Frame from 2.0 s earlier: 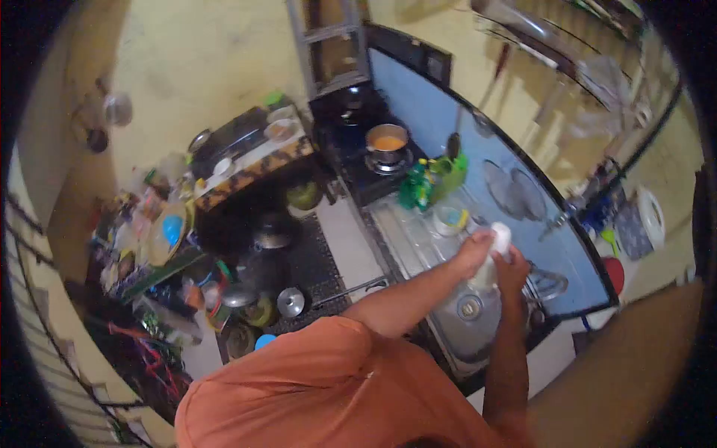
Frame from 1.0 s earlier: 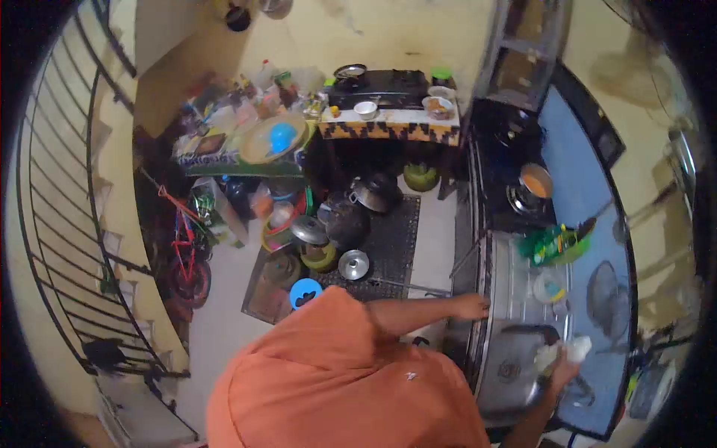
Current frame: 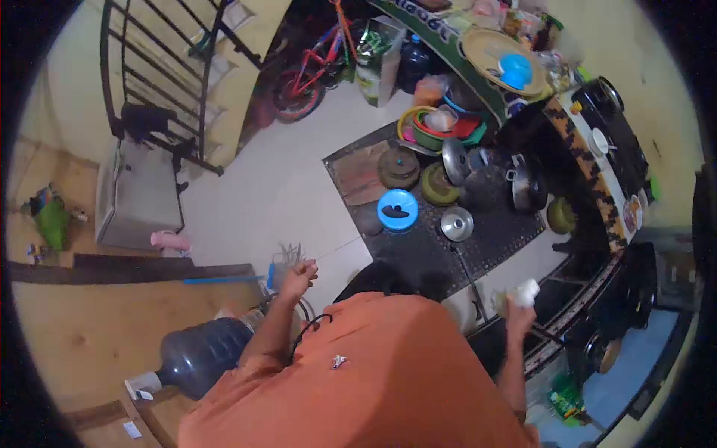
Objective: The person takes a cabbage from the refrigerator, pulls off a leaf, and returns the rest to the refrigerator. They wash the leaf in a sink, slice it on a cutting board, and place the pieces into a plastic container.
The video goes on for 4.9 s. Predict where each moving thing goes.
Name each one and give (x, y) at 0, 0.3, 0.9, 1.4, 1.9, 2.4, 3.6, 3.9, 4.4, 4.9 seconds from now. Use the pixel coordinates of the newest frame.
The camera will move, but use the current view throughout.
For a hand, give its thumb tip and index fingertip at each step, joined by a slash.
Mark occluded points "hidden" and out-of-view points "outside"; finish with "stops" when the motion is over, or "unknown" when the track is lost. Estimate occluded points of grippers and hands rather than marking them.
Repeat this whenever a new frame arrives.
pale napa cabbage leaf: (516, 297) (410, 163) (333, 77) (363, 8) outside outside outside stops
steel kitchen knife: hidden hidden hidden (443, 6) (443, 6) (443, 6) (435, 7) outside outside outside
left hand: (316, 262)/(315, 259) (329, 202)/(334, 201) (308, 82)/(322, 87) (356, 25)/(361, 11) outside outside outside outside stops
right hand: (508, 293)/(516, 290) (408, 167)/(414, 160) (341, 64)/(351, 64) (363, 10)/(370, 11) outside (427, 1)/(439, 3) (427, 7)/(437, 9) (423, 1)/(434, 1) (417, 2)/outside (415, 1)/outside

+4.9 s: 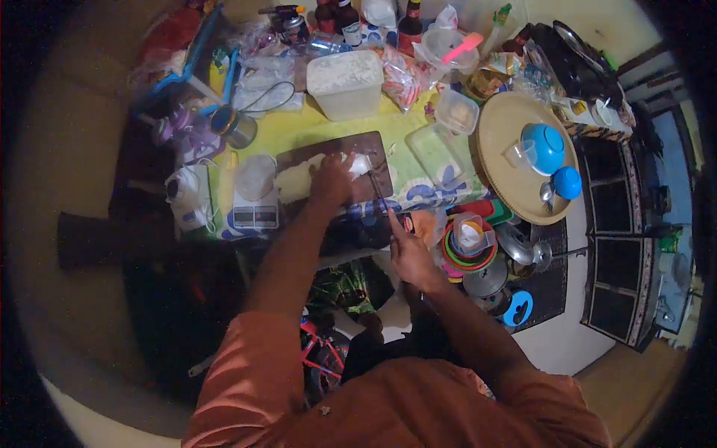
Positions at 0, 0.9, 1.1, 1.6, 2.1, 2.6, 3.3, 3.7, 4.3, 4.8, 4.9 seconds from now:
steel kitchen knife: (380, 195) (374, 179) (377, 174) (379, 169) (395, 175) (404, 194) (425, 211) (385, 186) (375, 183) (365, 179) (366, 180)
left hand: (351, 173)/(353, 152) (351, 174)/(355, 155) (352, 174)/(355, 155) (351, 174)/(347, 146) (365, 147)/(367, 139) (361, 138)/(361, 136) (355, 153)/(356, 144) (345, 170)/(348, 157) stops
right hand: (395, 240)/(394, 207) (394, 223)/(393, 192) (399, 218)/(392, 181) (401, 213)/(389, 187) (418, 217)/(407, 194) (434, 239)/(425, 216) (442, 245)/(441, 226) (406, 227)/(401, 194) (394, 230)/(386, 190) (385, 228)/(381, 187) (383, 228)/(380, 187)

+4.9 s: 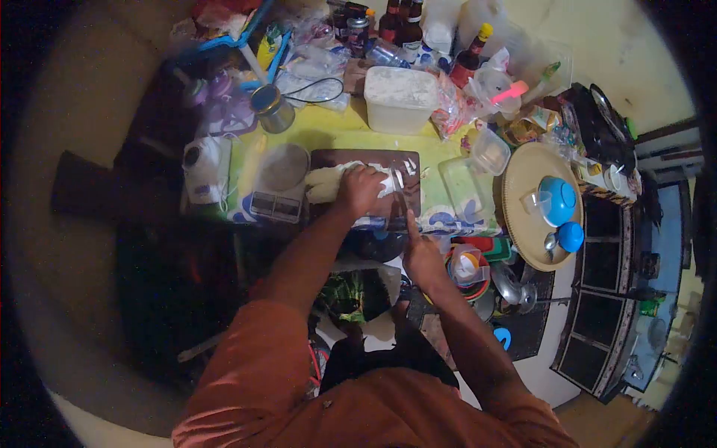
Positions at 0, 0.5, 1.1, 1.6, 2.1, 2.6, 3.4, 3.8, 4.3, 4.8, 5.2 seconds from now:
steel kitchen knife: (403, 198) (398, 185) (389, 197) (382, 181) (371, 186) (365, 195) (348, 188) (347, 194) (334, 176) (323, 187) (404, 194)
left hand: (382, 186)/(385, 174) (380, 187)/(384, 175) (372, 187)/(371, 186) (366, 188)/(364, 177) (355, 192)/(357, 182) (345, 195)/(349, 181) (337, 200)/(336, 185) (330, 195)/(329, 182) (323, 200)/(325, 188) (325, 197)/(322, 195) (334, 193)/(314, 168)
right hand: (410, 247)/(416, 209) (404, 239)/(407, 196) (402, 241)/(399, 202) (388, 216)/(392, 183) (378, 229)/(381, 192) (377, 238)/(374, 202) (358, 228)/(356, 192) (362, 237)/(358, 199) (347, 217)/(342, 180) (337, 220)/(329, 190) (418, 240)/(415, 206)

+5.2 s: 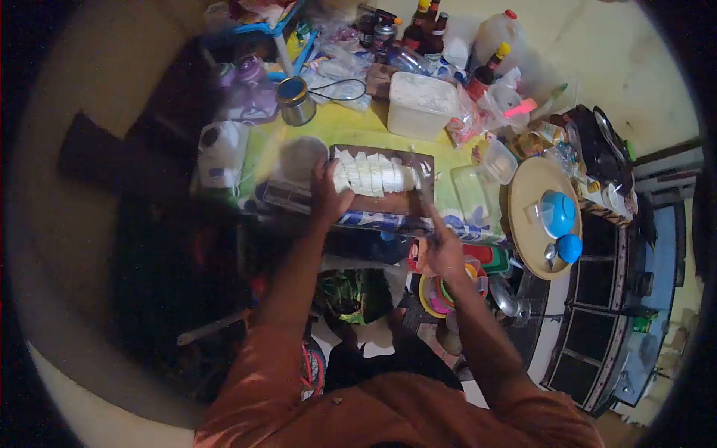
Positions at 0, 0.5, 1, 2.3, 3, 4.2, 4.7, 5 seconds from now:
pale napa cabbage leaf: (372, 175) (388, 174) (387, 173) (380, 167) (371, 161) (482, 185) (486, 193) (486, 193)
steel kitchen knife: (423, 190) (448, 192) (430, 204) stops
left hand: (354, 186)/(338, 159) (385, 191)/(369, 156) (387, 190)/(370, 157) (383, 168)/(381, 152) (379, 164)/(375, 152) (486, 191)/(469, 169) (470, 195)/(469, 174) (394, 211)/(377, 183)
right hand: (433, 236)/(433, 203) (448, 227)/(450, 205) (407, 189)/(416, 174) (377, 157)/(383, 160) (375, 155)/(369, 152) (485, 189)/(486, 181) (490, 205)/(498, 189) (494, 205)/(503, 194)

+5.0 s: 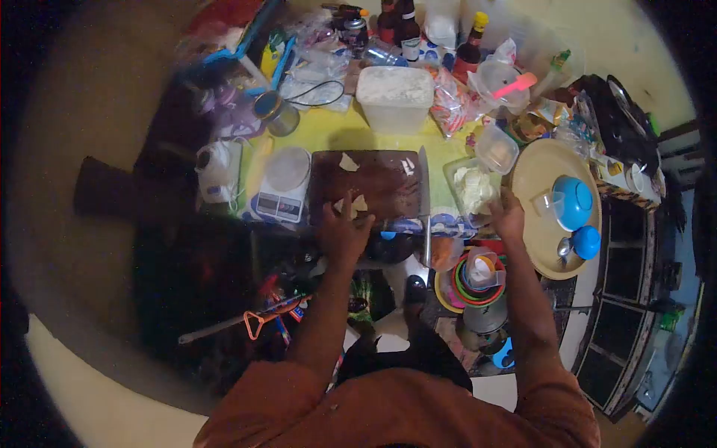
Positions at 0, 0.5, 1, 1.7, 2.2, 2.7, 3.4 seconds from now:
pale napa cabbage leaf: (474, 188) (474, 188) (474, 189) (474, 192) (507, 247) (486, 405) outside
clear rectangular plastic container: (473, 190) (473, 190) (474, 190) (470, 194) (505, 249) (486, 404) outside
left hand: (370, 216)/(349, 190) (354, 181)/(349, 176) (349, 155)/(346, 153) (480, 213)/(487, 202) (474, 214)/(473, 186) (472, 370)/(481, 358) outside
right hand: (490, 199)/(502, 186) (484, 222)/(496, 214) (483, 212)/(487, 211) (484, 218)/(494, 210) (515, 274)/(521, 259) (499, 433)/(510, 415) outside

